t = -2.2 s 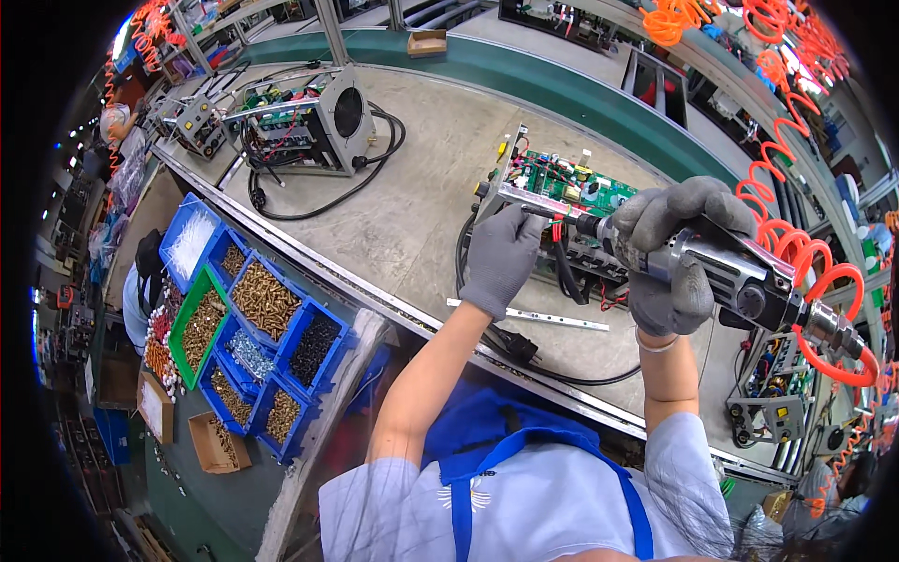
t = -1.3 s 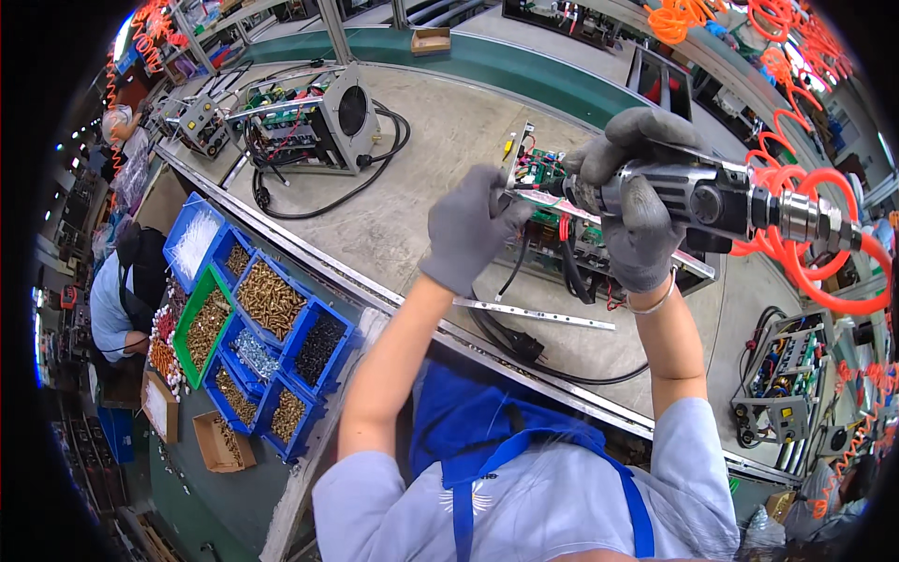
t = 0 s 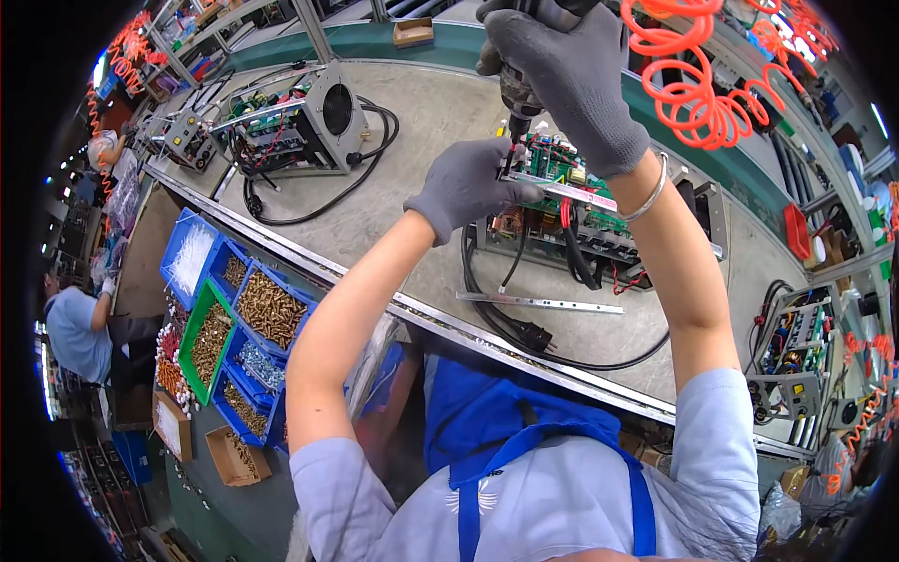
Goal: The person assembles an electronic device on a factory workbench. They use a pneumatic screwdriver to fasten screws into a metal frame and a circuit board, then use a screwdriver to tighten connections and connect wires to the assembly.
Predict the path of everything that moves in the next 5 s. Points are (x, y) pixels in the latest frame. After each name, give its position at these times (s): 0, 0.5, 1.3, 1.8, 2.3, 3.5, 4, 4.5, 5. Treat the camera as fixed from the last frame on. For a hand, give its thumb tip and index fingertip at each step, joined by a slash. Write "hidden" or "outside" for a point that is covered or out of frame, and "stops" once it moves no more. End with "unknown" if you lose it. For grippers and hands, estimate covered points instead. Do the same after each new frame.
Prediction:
silver pneumatic screwdriver: (531, 56) (508, 57) (773, 406) (780, 393) (807, 380) (838, 258) (795, 189) (804, 176) (625, 378)
left hand: (533, 186)/(518, 171) (523, 165)/(516, 167) (590, 278)/(593, 302) (604, 274)/(607, 299) (660, 263)/(662, 298) (695, 249)/(712, 240) (693, 252)/(711, 241) (719, 249)/(741, 204) (568, 339)/(587, 322)
right hand: (488, 18)/(495, 4) (469, 15)/(477, 6) (772, 419)/(816, 365) (772, 403)/(817, 356) (808, 391)/(846, 346) (828, 242)/(834, 203) (802, 159)/(800, 143) (801, 154)/(796, 132) (614, 352)/(585, 343)

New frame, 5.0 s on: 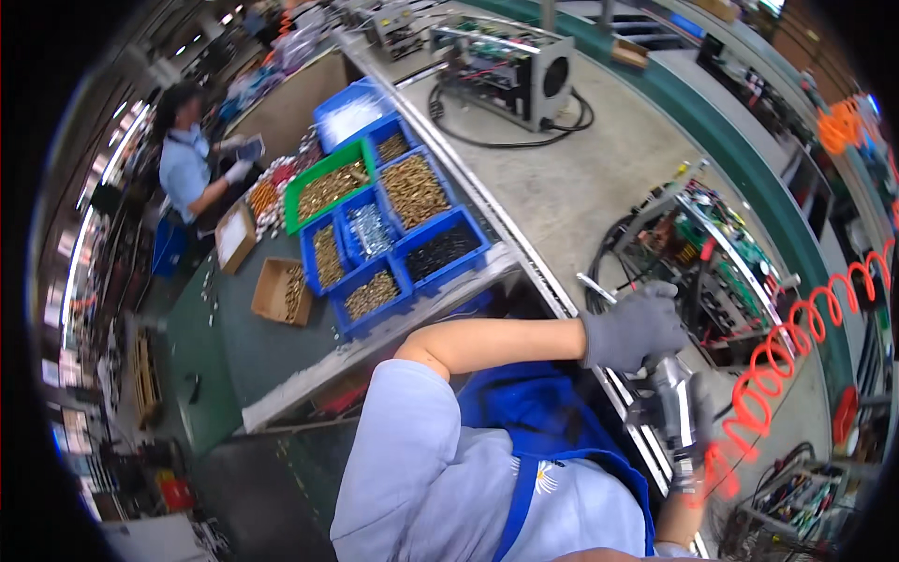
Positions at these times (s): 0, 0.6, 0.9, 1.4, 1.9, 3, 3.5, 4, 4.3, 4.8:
silver pneumatic screwdriver: (677, 407) (669, 406) (713, 435) (705, 443) (705, 427) (708, 445) (711, 441) (709, 436) stops
left hand: (650, 352)/(672, 346) (374, 228)/(376, 221) (353, 223)/(358, 219) (335, 202)/(335, 203) (403, 159)/(411, 158) (765, 309)/(771, 317) stops
right hand: (685, 375)/(660, 364) (681, 418)/(661, 380) (709, 458)/(705, 413) (694, 457)/(701, 426) (678, 434)/(707, 417) (717, 462)/(702, 417) (719, 461)/(701, 416) (717, 459)/(702, 406) (718, 454)/(706, 405) (716, 438)/(700, 406)

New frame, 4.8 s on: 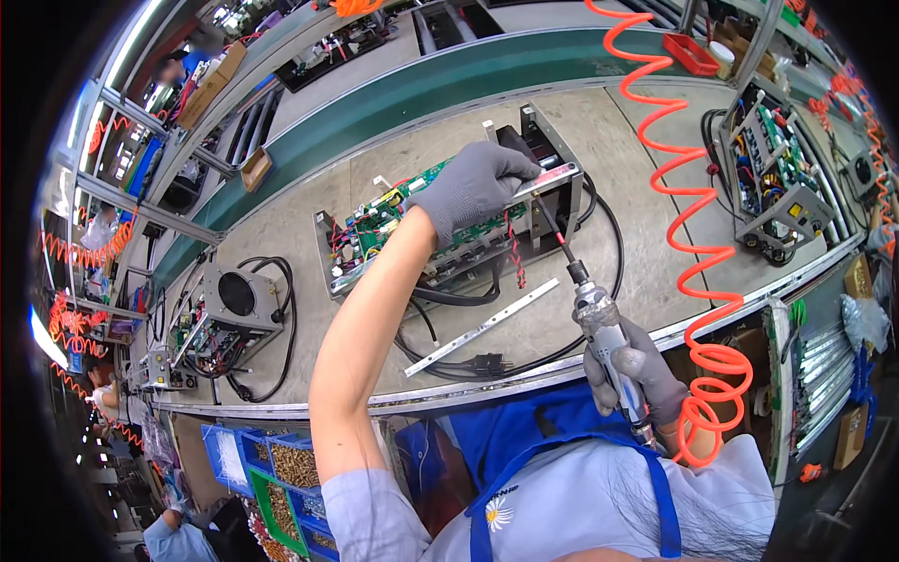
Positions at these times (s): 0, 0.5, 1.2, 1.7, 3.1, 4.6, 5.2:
silver pneumatic screwdriver: (610, 346) (599, 376) (527, 377) (513, 381) (470, 405) (516, 387) (524, 381)
left hand: (515, 184)/(537, 173) (404, 129)/(425, 127) (383, 226)/(392, 209) (406, 231)/(417, 216) (409, 215)/(408, 216) (335, 503)/(291, 497) (313, 505)/(317, 508)
right hand: (617, 355)/(583, 327) (606, 400)/(573, 358) (518, 409)/(502, 358) (508, 405)/(493, 363) (470, 404)/(452, 385) (520, 358)/(464, 350) (533, 349)/(473, 349)

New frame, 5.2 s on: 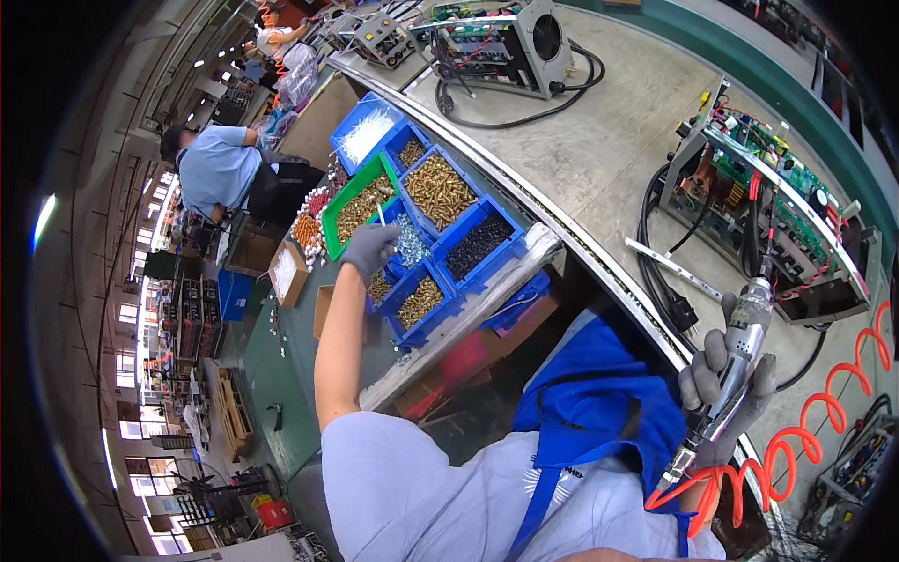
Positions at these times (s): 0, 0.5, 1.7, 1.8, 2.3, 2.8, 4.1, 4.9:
silver pneumatic screwdriver: (736, 362) (738, 361) (740, 365) (743, 366) (744, 367) (738, 361) (758, 469) (807, 442)
small steel wrench: (381, 215) (473, 149) (781, 126) (772, 104) (788, 122) (790, 121) (673, 1) hidden
left hand: (399, 231)/(397, 237) (501, 161)/(520, 159) (769, 138)/(758, 122) (775, 133)/(769, 123) (783, 164)/(777, 162) (782, 168)/(774, 164) (707, 46)/(711, 48) (420, 233)/(394, 220)
right hand: (778, 355)/(728, 297) (775, 362)/(721, 323) (741, 350)/(705, 333) (741, 350)/(706, 334) (738, 351)/(708, 331) (734, 338)/(700, 325) (751, 440)/(719, 413) unknown

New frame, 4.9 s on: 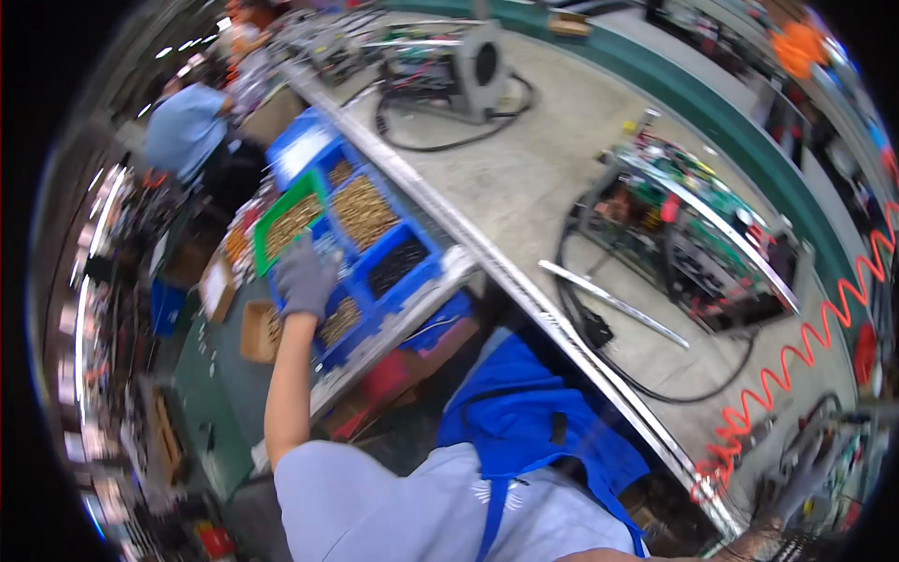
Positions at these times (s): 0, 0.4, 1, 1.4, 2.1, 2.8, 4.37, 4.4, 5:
electronic device chassis with green circuit board: (688, 239) (688, 239) (714, 221) (726, 225) (731, 225) (701, 231) (686, 251) stops
perforated metal strip: (615, 302) (615, 302) (615, 302) (615, 302) (642, 259) hidden (585, 332) (592, 334) (653, 369)
left hand: (343, 254)/(319, 241) (621, 178)/(578, 116) (672, 77)/(678, 90) (685, 108)/(676, 101) (628, 231)/(650, 216) (663, 358)/(631, 258) (642, 385)/(666, 365) (648, 386)/(670, 367) (712, 335)/(698, 351)
right hand: (814, 443)/(829, 433) (821, 236)/(823, 216) (798, 296)/(789, 295) (792, 297)/(784, 296) (768, 300)/(771, 296) (765, 298)/(777, 283) (703, 340)/(700, 336) (705, 337)/(699, 334) (687, 340)/(693, 344)

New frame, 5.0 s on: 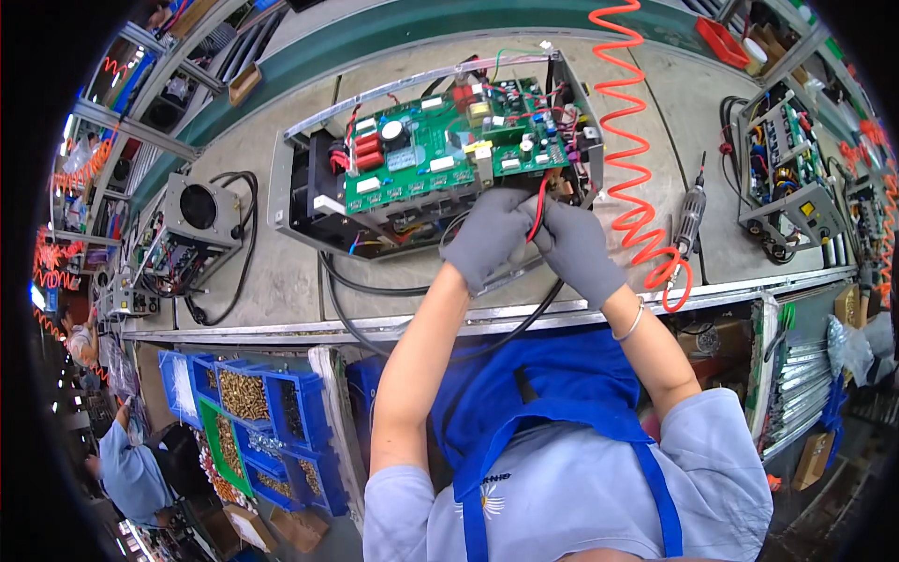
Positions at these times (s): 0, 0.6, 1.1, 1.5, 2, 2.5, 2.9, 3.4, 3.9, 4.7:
left hand: (539, 196)/(546, 219) (513, 191)/(492, 201) (577, 186)/(554, 196) (562, 198)/(549, 200) (558, 160)/(546, 166) (542, 143)/(516, 131) (551, 127)/(529, 126) (563, 138)/(546, 129) (559, 133)/(552, 129) (582, 111)/(581, 93)
right hand: (526, 222)/(538, 216) (524, 199)/(509, 226) (526, 211)/(518, 218) (508, 217)/(505, 218) (522, 206)/(512, 224) (523, 188)/(510, 213) (543, 188)/(524, 211) (551, 176)/(529, 197) (543, 181)/(521, 194) (586, 260)/(576, 252)

